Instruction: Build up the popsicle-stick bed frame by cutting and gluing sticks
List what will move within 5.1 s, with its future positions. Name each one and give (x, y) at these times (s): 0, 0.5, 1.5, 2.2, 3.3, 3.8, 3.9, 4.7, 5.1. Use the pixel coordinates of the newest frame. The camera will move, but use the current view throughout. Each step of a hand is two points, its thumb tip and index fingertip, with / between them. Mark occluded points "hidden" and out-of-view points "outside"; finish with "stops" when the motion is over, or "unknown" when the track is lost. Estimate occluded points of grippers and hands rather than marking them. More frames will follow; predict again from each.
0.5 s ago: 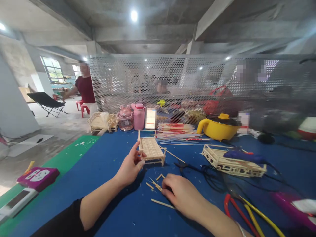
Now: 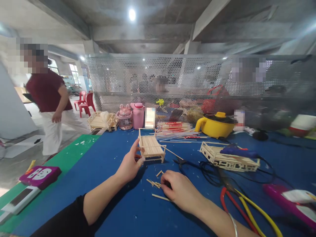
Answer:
short wooden stick piece: hidden hidden (141, 152) (164, 178) (142, 156) (143, 153) stops
left hand: (144, 158)/(139, 139) (157, 179)/(161, 182) (145, 159)/(143, 160) (170, 182)/(167, 174) (144, 161)/(144, 153) (145, 156)/(147, 156) (145, 156)/(148, 156) (146, 156)/(144, 160) (145, 155)/(144, 159)
right hand: (165, 184)/(163, 188) (211, 171)/(209, 174) (161, 170)/(161, 174) (169, 173)/(170, 179) (148, 152)/(146, 154) (148, 151)/(146, 153) (148, 151)/(146, 153) outside (198, 209)/(197, 219)

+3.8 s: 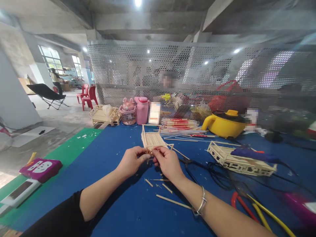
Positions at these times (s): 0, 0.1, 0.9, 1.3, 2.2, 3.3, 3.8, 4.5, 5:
wooden stick bed frame: (155, 142) (155, 142) (155, 142) (155, 142) (155, 142) (155, 142) (155, 142) (156, 146) (156, 148)
short wooden stick piece: (170, 175) (170, 175) (170, 175) (170, 175) hidden hidden hidden (151, 147) hidden
right hand: (153, 149)/(151, 151) (153, 149)/(151, 151) outside (211, 219)/(209, 229) (170, 173)/(166, 177) (167, 170)/(162, 174) (165, 171)/(163, 175) (152, 144)/(152, 145) (148, 146)/(148, 143)

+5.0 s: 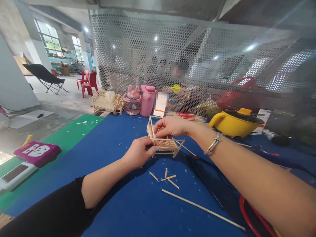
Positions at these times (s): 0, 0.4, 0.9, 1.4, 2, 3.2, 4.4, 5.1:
wooden stick bed frame: (164, 142) (164, 142) (163, 141) (162, 141) (162, 138) (168, 138) stops
short wooden stick piece: hidden hidden hidden (157, 142) (162, 144) (163, 142) (162, 136) hidden
left hand: (157, 147)/(156, 150) (157, 147)/(156, 151) (157, 147)/(156, 150) (157, 147)/(157, 150) (160, 147)/(163, 146) (166, 149)/(164, 142) (169, 142)/(166, 143) (170, 147)/(166, 148)
right hand: (156, 138)/(156, 136) (157, 140)/(156, 136) (160, 140)/(159, 137) (157, 143)/(159, 143) (166, 144)/(163, 143) (168, 144)/(160, 140) (168, 143)/(156, 129) (177, 150)/(167, 138)

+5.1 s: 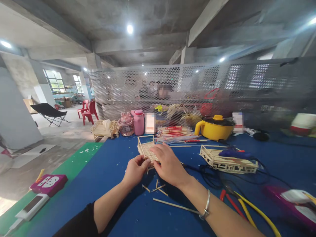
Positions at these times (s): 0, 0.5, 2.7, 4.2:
red and yellow handled scissors: (228, 190) (228, 190) (204, 201) (180, 195)
short wooden stick piece: hidden hidden (159, 171) (160, 182)
left hand: (152, 159)/(152, 161) (152, 160)/(151, 164) (164, 174)/(161, 176) (165, 184)/(164, 183)
right hand: (157, 160)/(148, 152) (151, 163)/(146, 162) (210, 217)/(197, 191) (177, 210)/(174, 188)

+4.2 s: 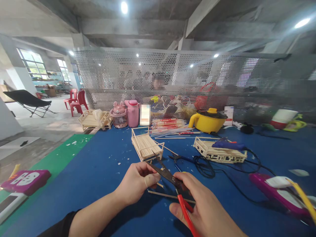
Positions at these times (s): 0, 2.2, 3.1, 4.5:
red and yellow handled scissors: (178, 187) (217, 202) (186, 187) (198, 182)
left hand: (163, 176)/(161, 175) (158, 178)/(160, 183) (167, 173)/(167, 175) (147, 161)/(144, 165)
right hand: (175, 203)/(172, 180) (214, 211)/(211, 194) (181, 201)/(178, 179) (191, 187)/(190, 177)

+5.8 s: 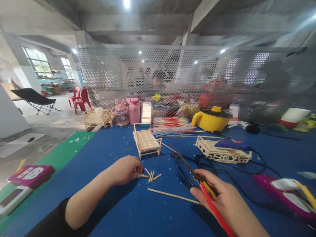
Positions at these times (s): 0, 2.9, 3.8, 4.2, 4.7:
red and yellow handled scissors: (198, 180) (197, 186) (189, 192) (188, 194) (198, 190)
short wooden stick piece: (144, 176) (156, 160) (168, 174) (168, 173) (151, 171)
left hand: (139, 174)/(142, 176) (162, 158)/(157, 152) (174, 176)/(161, 166) (169, 175)/(159, 168) (146, 174)/(151, 175)
right hand: (191, 187)/(191, 175) (195, 191)/(186, 189) (182, 203)/(182, 199) (180, 203)/(182, 201) (191, 193)/(190, 192)

